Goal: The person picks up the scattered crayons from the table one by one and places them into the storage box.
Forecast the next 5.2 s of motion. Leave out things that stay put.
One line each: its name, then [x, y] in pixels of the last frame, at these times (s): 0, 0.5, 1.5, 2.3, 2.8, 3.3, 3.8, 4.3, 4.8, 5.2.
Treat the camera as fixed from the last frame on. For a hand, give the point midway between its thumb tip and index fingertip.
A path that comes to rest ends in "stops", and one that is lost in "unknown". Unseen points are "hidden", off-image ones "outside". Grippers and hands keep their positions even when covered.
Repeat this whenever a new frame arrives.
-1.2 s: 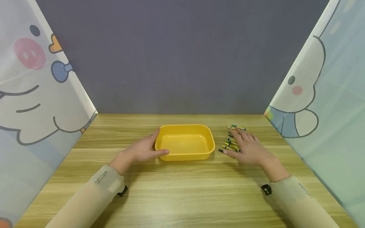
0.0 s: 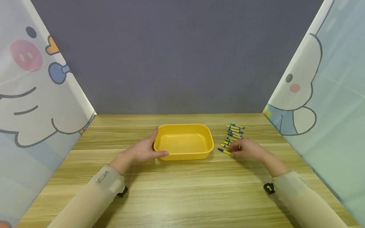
blue crayon with yellow wrapper: [226, 153] [226, 152] [210, 128] [183, 125] [168, 124] [167, 129] [166, 137] stops
right hand: [230, 156] [231, 156] [214, 131] [186, 127] [170, 126] [168, 130] [168, 138] stops

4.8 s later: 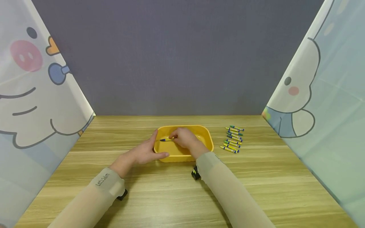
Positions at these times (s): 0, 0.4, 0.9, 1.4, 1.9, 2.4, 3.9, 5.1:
green crayon with yellow wrapper: [237, 128] [237, 128] [237, 128] [237, 128] [237, 128] [237, 128] [230, 119] [183, 134]
right hand: [170, 141] [170, 141] [169, 140] [168, 130] [216, 119] [244, 124] [233, 121] [186, 135]

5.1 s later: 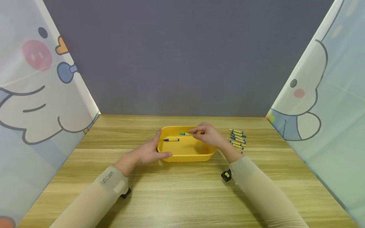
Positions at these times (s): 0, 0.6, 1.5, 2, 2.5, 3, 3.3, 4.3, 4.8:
green crayon with yellow wrapper: [187, 134] [173, 137] [172, 143] stops
right hand: [190, 136] [175, 138] [174, 145] [173, 143] [173, 143] [173, 140] [173, 135] [239, 128] [242, 131]

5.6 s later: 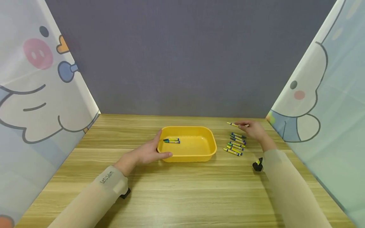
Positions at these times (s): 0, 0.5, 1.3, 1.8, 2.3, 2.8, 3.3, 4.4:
yellow-green crayon with yellow wrapper: [234, 125] [217, 125] [186, 137] [172, 139] [171, 144] stops
right hand: [239, 125] [222, 126] [190, 138] [174, 140] [173, 144] [173, 146] [172, 146] [185, 132]

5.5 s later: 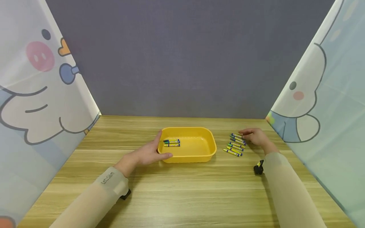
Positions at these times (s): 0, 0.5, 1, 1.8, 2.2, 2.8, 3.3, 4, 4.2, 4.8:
dark green crayon with yellow wrapper: [238, 136] [238, 136] [237, 132] [210, 127] [192, 135] [171, 141] [172, 148] stops
right hand: [244, 135] [242, 137] [240, 132] [212, 128] [194, 136] [171, 143] [171, 149] [173, 150] [172, 149] [178, 137]

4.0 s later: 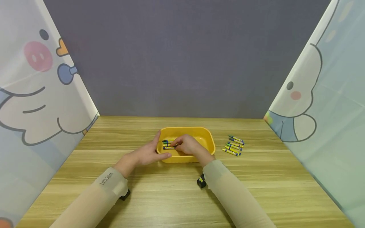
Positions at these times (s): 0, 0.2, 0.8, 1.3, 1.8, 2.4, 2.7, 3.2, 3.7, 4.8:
teal green crayon with yellow wrapper: [236, 138] [236, 138] [236, 138] [236, 138] [236, 138] [236, 139] [239, 139] [237, 133] [220, 128] [177, 139]
right hand: [172, 150] [171, 149] [177, 137] [213, 129] [241, 136] [243, 139] [246, 140] [242, 136] [224, 129] [180, 140]

